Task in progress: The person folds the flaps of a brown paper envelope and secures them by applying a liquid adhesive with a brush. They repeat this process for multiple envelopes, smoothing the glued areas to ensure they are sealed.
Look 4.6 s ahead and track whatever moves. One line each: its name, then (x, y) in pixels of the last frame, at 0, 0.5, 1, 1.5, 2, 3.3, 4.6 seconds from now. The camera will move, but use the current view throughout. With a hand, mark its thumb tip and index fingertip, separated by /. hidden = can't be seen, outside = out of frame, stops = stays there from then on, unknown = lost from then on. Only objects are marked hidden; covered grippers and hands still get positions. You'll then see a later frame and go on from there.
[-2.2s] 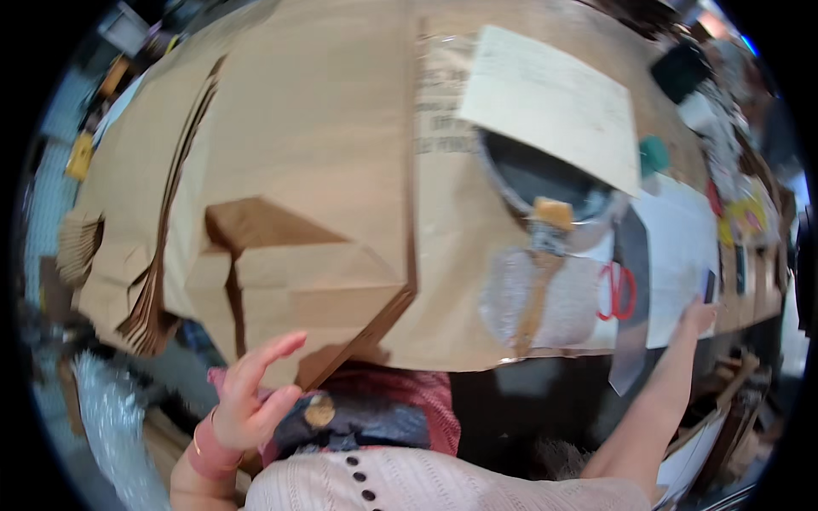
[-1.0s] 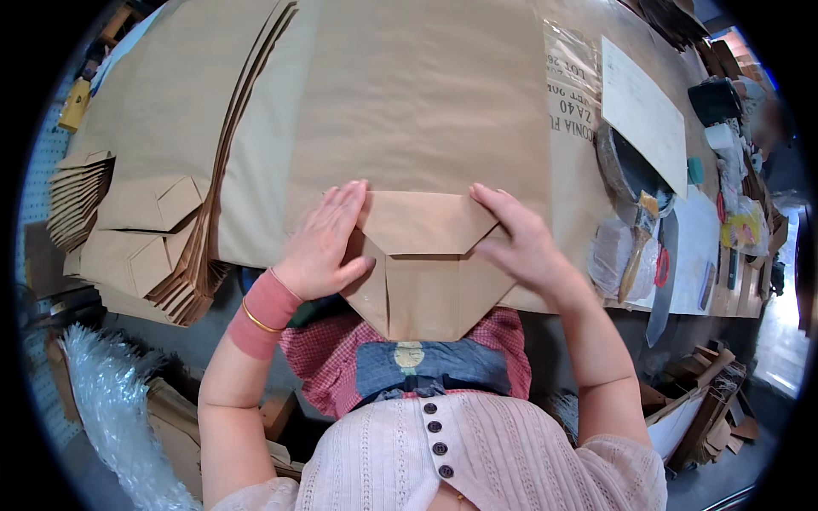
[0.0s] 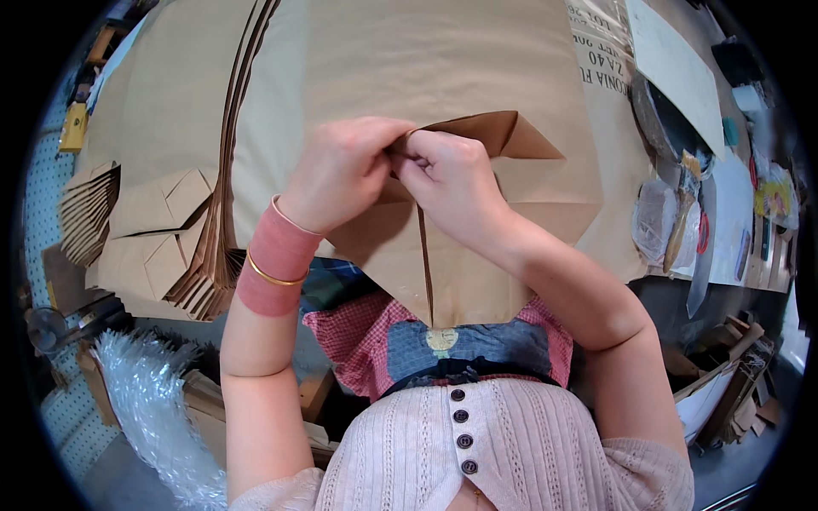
brown paper envelope: (445, 134) (430, 131) (429, 130) (432, 128) (432, 130) (419, 137) (427, 145)
right hand: (398, 159)/(402, 161) (474, 163)/(460, 141) (455, 156)/(447, 130) (456, 157)/(449, 129) (466, 146)/(454, 130) (428, 145)/(427, 147) (422, 173)/(426, 166)

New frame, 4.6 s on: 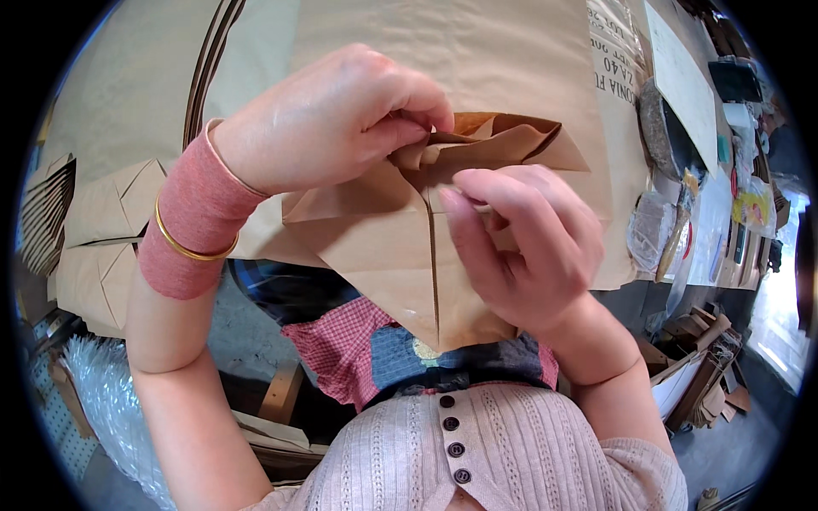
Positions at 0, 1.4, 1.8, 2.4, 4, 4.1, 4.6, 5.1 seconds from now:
left hand: (402, 132)/(429, 127) (410, 140)/(437, 132) (410, 140)/(441, 134) (418, 142)/(436, 137) stops
right hand: (449, 179)/(459, 173) (431, 159)/(440, 179) (432, 156)/(438, 179) (432, 163)/(451, 188) (434, 166)/(448, 188) (434, 168)/(447, 181) (472, 156)/(471, 136) (463, 154)/(467, 151)

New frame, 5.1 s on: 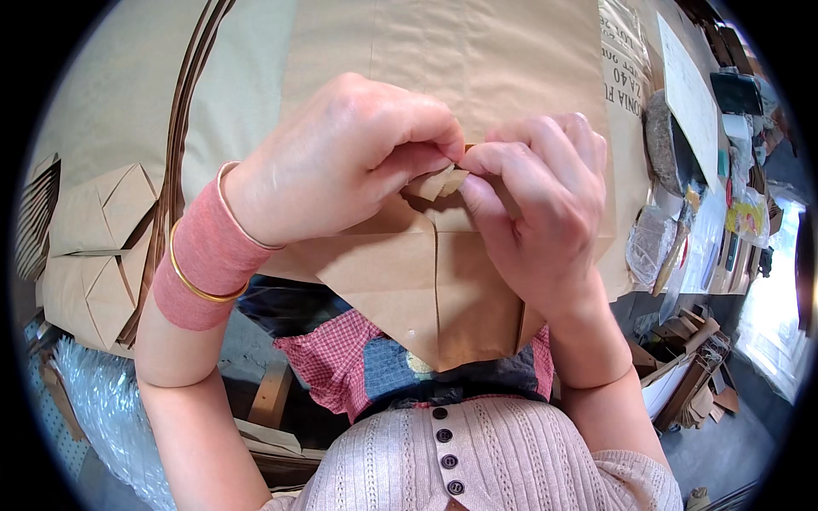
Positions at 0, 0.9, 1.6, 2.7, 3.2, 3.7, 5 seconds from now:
left hand: (427, 155)/(445, 151) (428, 147)/(442, 150) (427, 149)/(442, 152) (438, 139)/(448, 145) (432, 142)/(448, 144) (426, 171)/(425, 165) (418, 175)/(418, 166)
right hand: (476, 173)/(481, 170) (471, 182)/(475, 171) (469, 197)/(470, 182) (470, 204)/(472, 189) (469, 211)/(472, 195) (468, 208)/(472, 189) (465, 221)/(467, 201)

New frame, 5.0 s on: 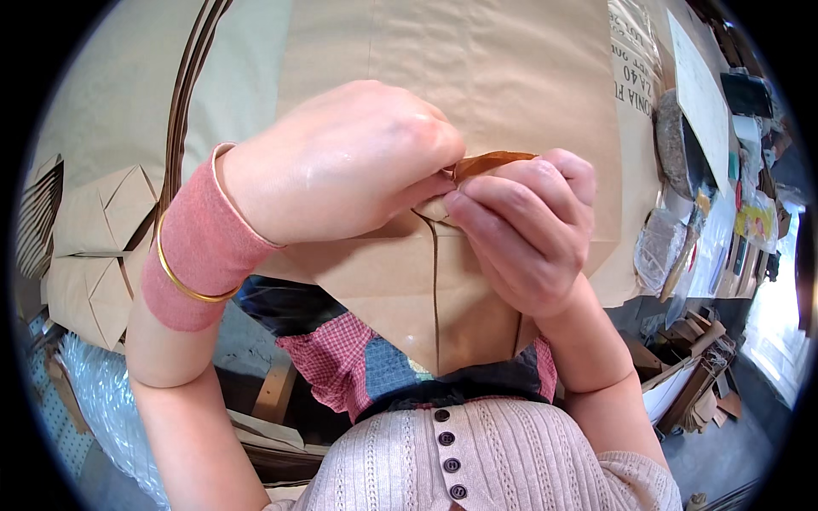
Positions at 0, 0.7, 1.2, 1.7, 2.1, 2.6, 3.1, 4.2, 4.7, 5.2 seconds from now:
left hand: (418, 177)/(417, 167) (429, 183)/(410, 172) (430, 175)/(420, 166) (426, 180)/(417, 168) (416, 182)/(406, 173) (418, 181)/(411, 173) (422, 184)/(415, 169) (421, 170)/(410, 164) (403, 174)/(386, 152) (385, 182)/(380, 159)
right hand: (466, 225)/(467, 205) (465, 220)/(470, 207) (463, 221)/(466, 200) (464, 212)/(468, 201) (463, 217)/(462, 204) (462, 220)/(457, 214) (467, 218)/(467, 206) (462, 224)/(459, 214) (461, 207)/(456, 192) (475, 186)/(467, 174)

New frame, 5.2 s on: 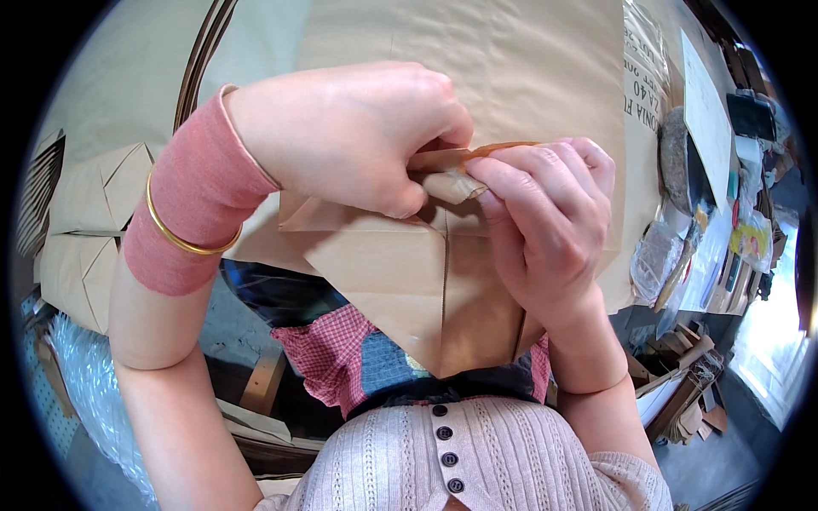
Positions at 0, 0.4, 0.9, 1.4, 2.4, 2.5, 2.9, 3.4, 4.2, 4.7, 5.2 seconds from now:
left hand: (400, 178)/(397, 154) (414, 181)/(412, 159) (424, 174)/(424, 168) (419, 177)/(407, 171) (424, 170)/(414, 164) (422, 170)/(413, 163) (426, 167)/(419, 159) (437, 171)/(420, 158) (443, 170)/(427, 163) (441, 163)/(426, 152) (418, 169)/(417, 160)
right hand: (489, 188)/(484, 175) (471, 192)/(477, 181) (476, 208)/(478, 199) (472, 211)/(474, 205) (470, 217)/(470, 201) (470, 224)/(468, 205) (468, 226)/(469, 216) (478, 202)/(478, 198) (479, 203)/(482, 204) (472, 214)/(472, 206) (473, 212)/(473, 210)

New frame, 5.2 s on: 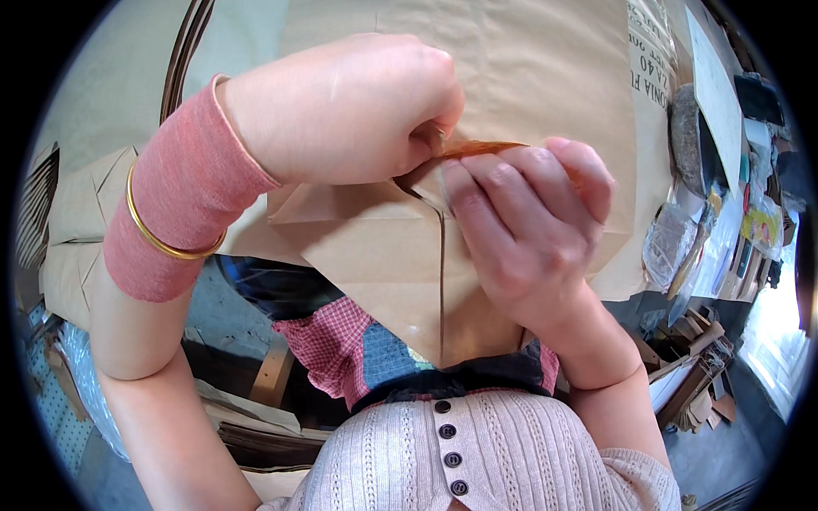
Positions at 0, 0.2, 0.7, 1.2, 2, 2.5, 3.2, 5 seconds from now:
left hand: (409, 149)/(408, 140) (420, 149)/(404, 141) (423, 136)/(409, 135) (420, 135)/(413, 137) (422, 139)/(412, 135) (414, 145)/(408, 143) (429, 134)/(414, 125) (409, 126)/(408, 118)
right hand: (471, 193)/(470, 191) (469, 187)/(469, 188) (466, 198)/(463, 179) (478, 210)/(477, 190) (468, 204)/(469, 188) (467, 207)/(467, 193) (468, 209)/(468, 194) (458, 205)/(455, 177)

